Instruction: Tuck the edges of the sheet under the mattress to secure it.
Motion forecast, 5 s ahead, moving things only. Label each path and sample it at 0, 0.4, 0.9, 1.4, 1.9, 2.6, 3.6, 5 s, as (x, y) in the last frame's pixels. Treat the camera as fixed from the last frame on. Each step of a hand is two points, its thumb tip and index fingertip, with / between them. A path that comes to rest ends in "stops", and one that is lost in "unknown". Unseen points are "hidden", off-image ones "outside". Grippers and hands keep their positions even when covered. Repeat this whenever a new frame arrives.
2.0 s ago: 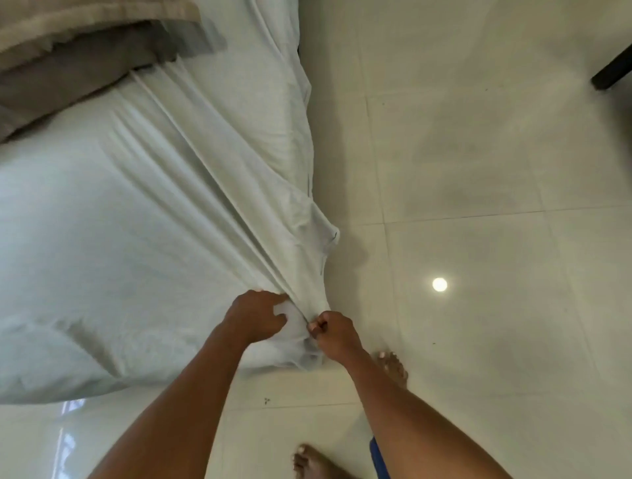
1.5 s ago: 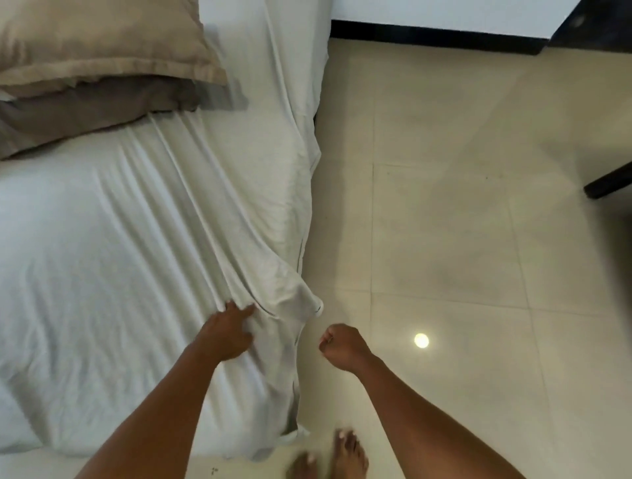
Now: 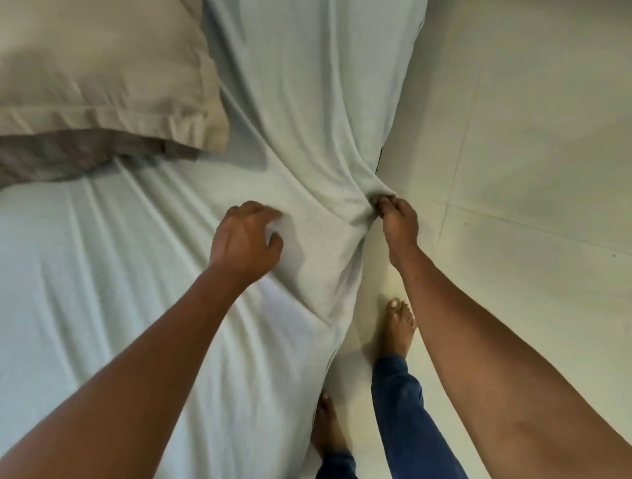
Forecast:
light grey bed sheet: (197, 232) (254, 201) (272, 55) outside outside outside outside outside
left hand: (270, 234)/(275, 216) (290, 129)/(293, 124) (321, 61)/(312, 77) outside outside outside outside outside
right hand: (379, 201)/(374, 206) (421, 144)/(417, 152) (421, 78)/(420, 87) outside/(424, 8) outside outside outside outside

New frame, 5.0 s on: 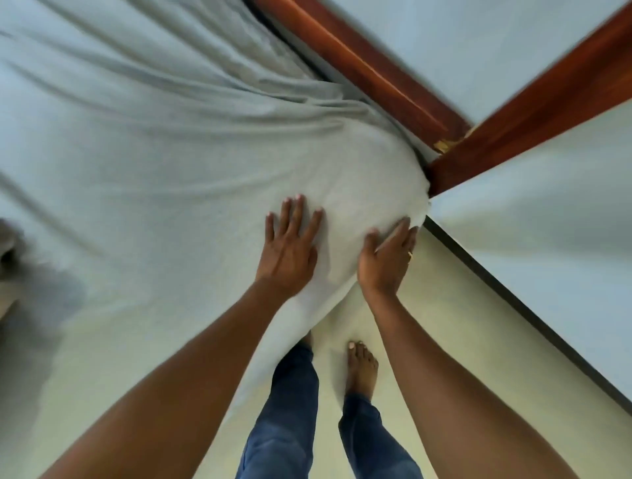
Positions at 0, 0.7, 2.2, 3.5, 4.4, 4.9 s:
light grey bed sheet: (188, 198) outside outside outside outside outside
left hand: (311, 248)/(316, 210) outside outside outside outside outside
right hand: (376, 234)/(407, 223) outside outside outside outside outside

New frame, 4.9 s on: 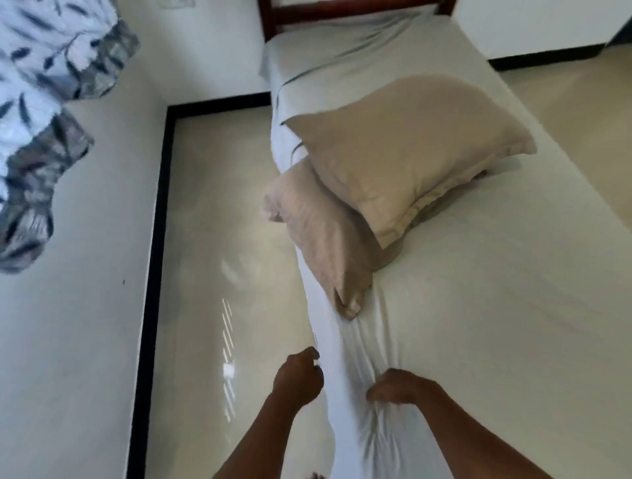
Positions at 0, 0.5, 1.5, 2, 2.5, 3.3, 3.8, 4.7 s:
light grey bed sheet: (454, 247) (457, 159) (457, 159) (457, 159) (457, 159) (335, 137) (338, 61) (302, 2)
stack of beige pillows: (395, 173) (381, 166) (540, 253) (615, 398) (507, 340) (507, 340) hidden hidden
left hand: (312, 367)/(316, 355) (292, 152)/(295, 169) (439, 238)/(428, 232) (503, 344)/(473, 335) (289, 250)/(279, 252) (269, 195)/(271, 199) (286, 129)/(280, 133) (243, 57)/(245, 62)
right hand: (359, 400)/(378, 396) (418, 138)/(424, 171) (584, 292)/(593, 293) outside (353, 280)/(368, 270) (298, 205)/(302, 200) (305, 120)/(304, 118) (299, 43)/(300, 38)

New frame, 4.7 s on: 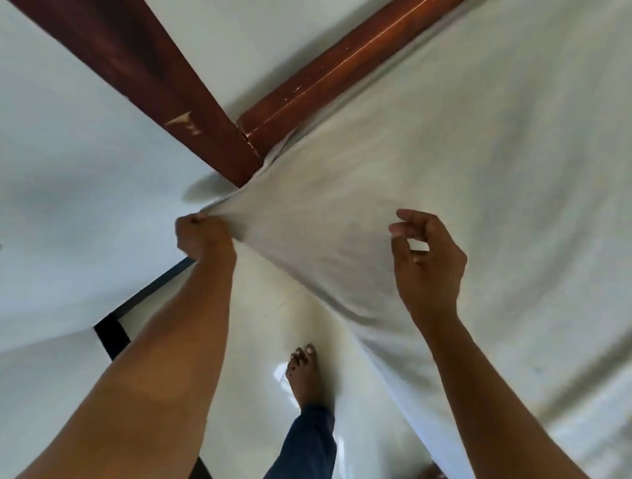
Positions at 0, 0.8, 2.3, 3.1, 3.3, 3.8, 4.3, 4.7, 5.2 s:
light grey bed sheet: (484, 207) (456, 205) (566, 293) (546, 248) (549, 254) (495, 225) (465, 241) (508, 261) (506, 259)
left hand: (204, 218)/(209, 219) (232, 214)/(235, 208) (265, 216)/(268, 216) (284, 156)/(280, 159) (269, 161)/(269, 159) (253, 222)/(252, 207) (252, 204)/(252, 216) (306, 229)/(303, 228) (356, 218)/(375, 175)
right hand: (407, 236)/(405, 216) (375, 234)/(366, 222) (311, 311)/(308, 310) (367, 264)/(366, 265) (382, 250)/(381, 251) (345, 215)/(344, 202) (331, 247)/(333, 235) (378, 240)/(425, 225) (363, 228)/(409, 209)

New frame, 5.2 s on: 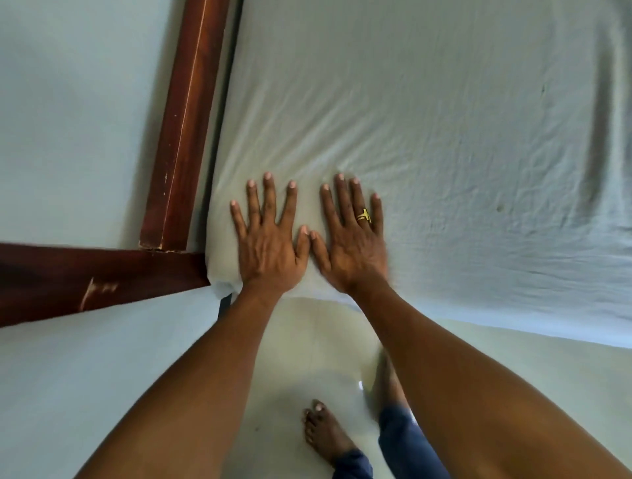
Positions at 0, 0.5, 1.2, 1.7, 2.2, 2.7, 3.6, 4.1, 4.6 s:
light grey bed sheet: (434, 158) (434, 158) (434, 158) (434, 158) (434, 158) (394, 189) (388, 164) (388, 177) (374, 166)
left hand: (304, 227)/(287, 185) (303, 230)/(289, 187) (302, 233)/(289, 194) (302, 233)/(286, 193) (300, 237)/(281, 199) (202, 315)/(209, 308) (213, 287)/(224, 293) (226, 299)/(214, 292) (212, 286)/(223, 289)
right hand: (315, 230)/(334, 186) (316, 234)/(334, 188) (315, 242)/(331, 200) (314, 243)/(330, 200) (315, 244)/(332, 202) (236, 300)/(209, 285) (267, 294)/(250, 299) (259, 305)/(247, 300) (254, 323)/(245, 312)

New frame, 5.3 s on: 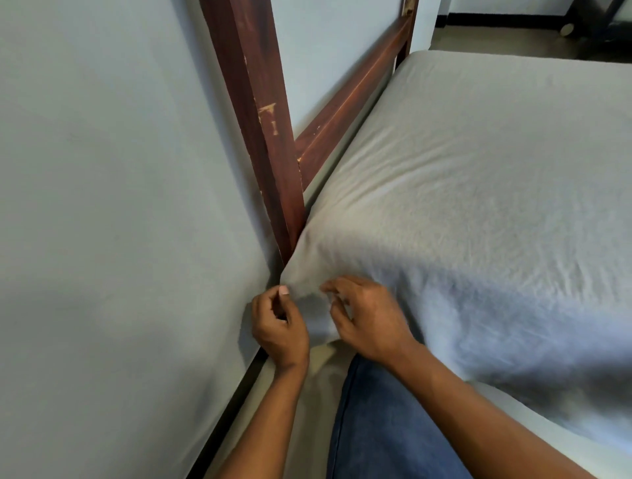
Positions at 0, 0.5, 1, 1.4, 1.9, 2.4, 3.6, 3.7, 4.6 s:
light grey bed sheet: (474, 202) (478, 203) (482, 204) (480, 206) (472, 204) (486, 203) (483, 205) (484, 206) (497, 204)
left hand: (280, 290)/(281, 291) (307, 289)/(310, 286) (307, 290)/(312, 291) (310, 278)/(309, 284) (314, 274)/(310, 284) (321, 305)/(320, 278) (330, 303)/(335, 274) (319, 307)/(335, 274) (290, 260)/(315, 255)
right hand: (335, 301)/(323, 287) (354, 278)/(340, 266) (336, 286)/(323, 275) (326, 316)/(322, 300) (332, 329)/(330, 289) (328, 327)/(330, 298) (334, 346)/(343, 287) (339, 337)/(343, 279) (319, 326)/(331, 272)

